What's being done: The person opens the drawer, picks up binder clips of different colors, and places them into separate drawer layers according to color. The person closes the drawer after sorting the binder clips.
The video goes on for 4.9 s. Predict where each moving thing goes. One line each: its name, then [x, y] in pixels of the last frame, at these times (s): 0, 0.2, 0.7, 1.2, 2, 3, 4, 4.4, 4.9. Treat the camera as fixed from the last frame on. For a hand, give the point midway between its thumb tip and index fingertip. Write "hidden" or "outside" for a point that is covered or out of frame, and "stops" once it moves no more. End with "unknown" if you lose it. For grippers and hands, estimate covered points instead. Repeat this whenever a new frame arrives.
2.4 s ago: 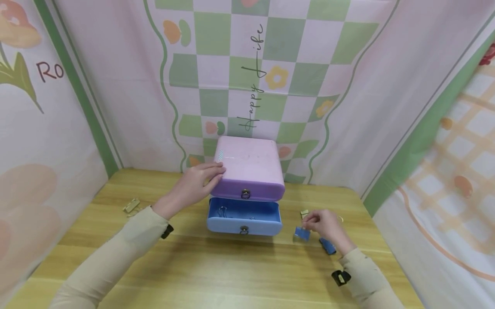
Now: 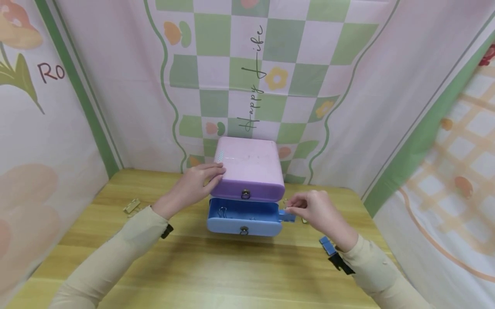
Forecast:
blue binder clip: [288, 216] [283, 215] [271, 212] [261, 214] [254, 216] [250, 216] stops
right hand: [297, 210] [294, 210] [282, 209] [272, 210] [260, 213] [261, 212] [260, 206] [259, 206] [267, 205]

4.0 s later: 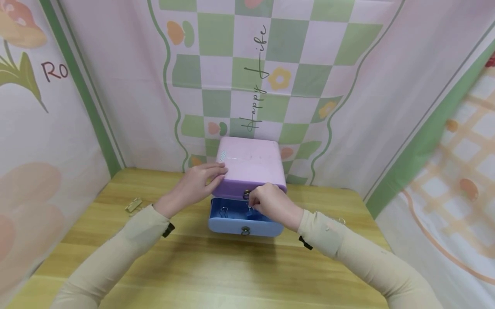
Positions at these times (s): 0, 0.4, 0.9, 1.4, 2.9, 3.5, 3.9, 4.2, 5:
right hand: [262, 207] [261, 207] [269, 205] [292, 202] [341, 230] [346, 237] [346, 238] stops

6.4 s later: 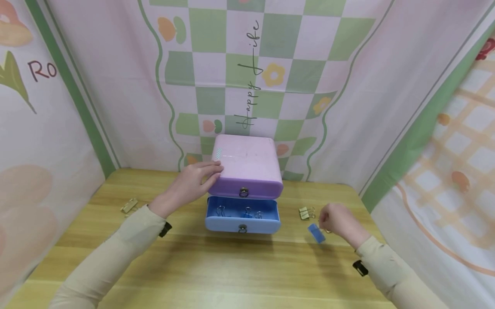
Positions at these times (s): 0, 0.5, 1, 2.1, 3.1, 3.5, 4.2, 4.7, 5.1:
blue binder clip: [316, 233] [313, 229] [308, 224] [289, 213] [266, 208] [257, 209] [244, 210] [240, 211] [237, 212]
right hand: [332, 226] [327, 221] [322, 217] [302, 208] [279, 203] [269, 204] [254, 204] [247, 207] [245, 208]

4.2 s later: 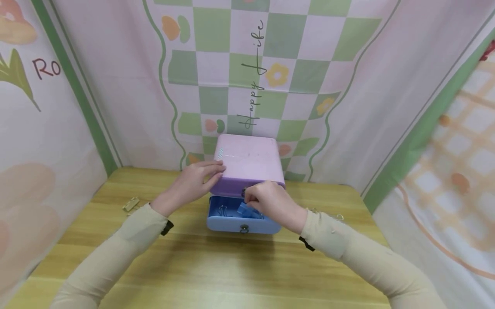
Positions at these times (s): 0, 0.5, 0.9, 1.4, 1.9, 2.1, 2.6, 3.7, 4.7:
right hand: [257, 204] [249, 207] [247, 208] [248, 207] [250, 206] [252, 207] [255, 216] [259, 234] [257, 232]

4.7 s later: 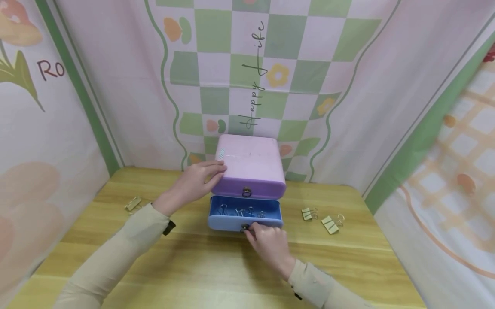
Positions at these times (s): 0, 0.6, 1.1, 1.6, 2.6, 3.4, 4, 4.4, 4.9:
light blue drawer: [245, 218] [246, 217] [245, 216] [245, 217] [245, 216] [245, 216] [246, 214] [246, 211] [246, 206]
right hand: [259, 231] [260, 229] [260, 227] [261, 228] [255, 231] [255, 231] [258, 228] [258, 222] [257, 214]

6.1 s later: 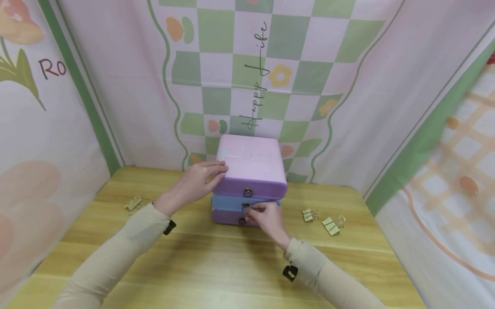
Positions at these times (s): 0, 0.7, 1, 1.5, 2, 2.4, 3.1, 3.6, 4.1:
right hand: [256, 210] [256, 212] [256, 215] [257, 221] [255, 223] [253, 223] [254, 223] [255, 225] [253, 230]

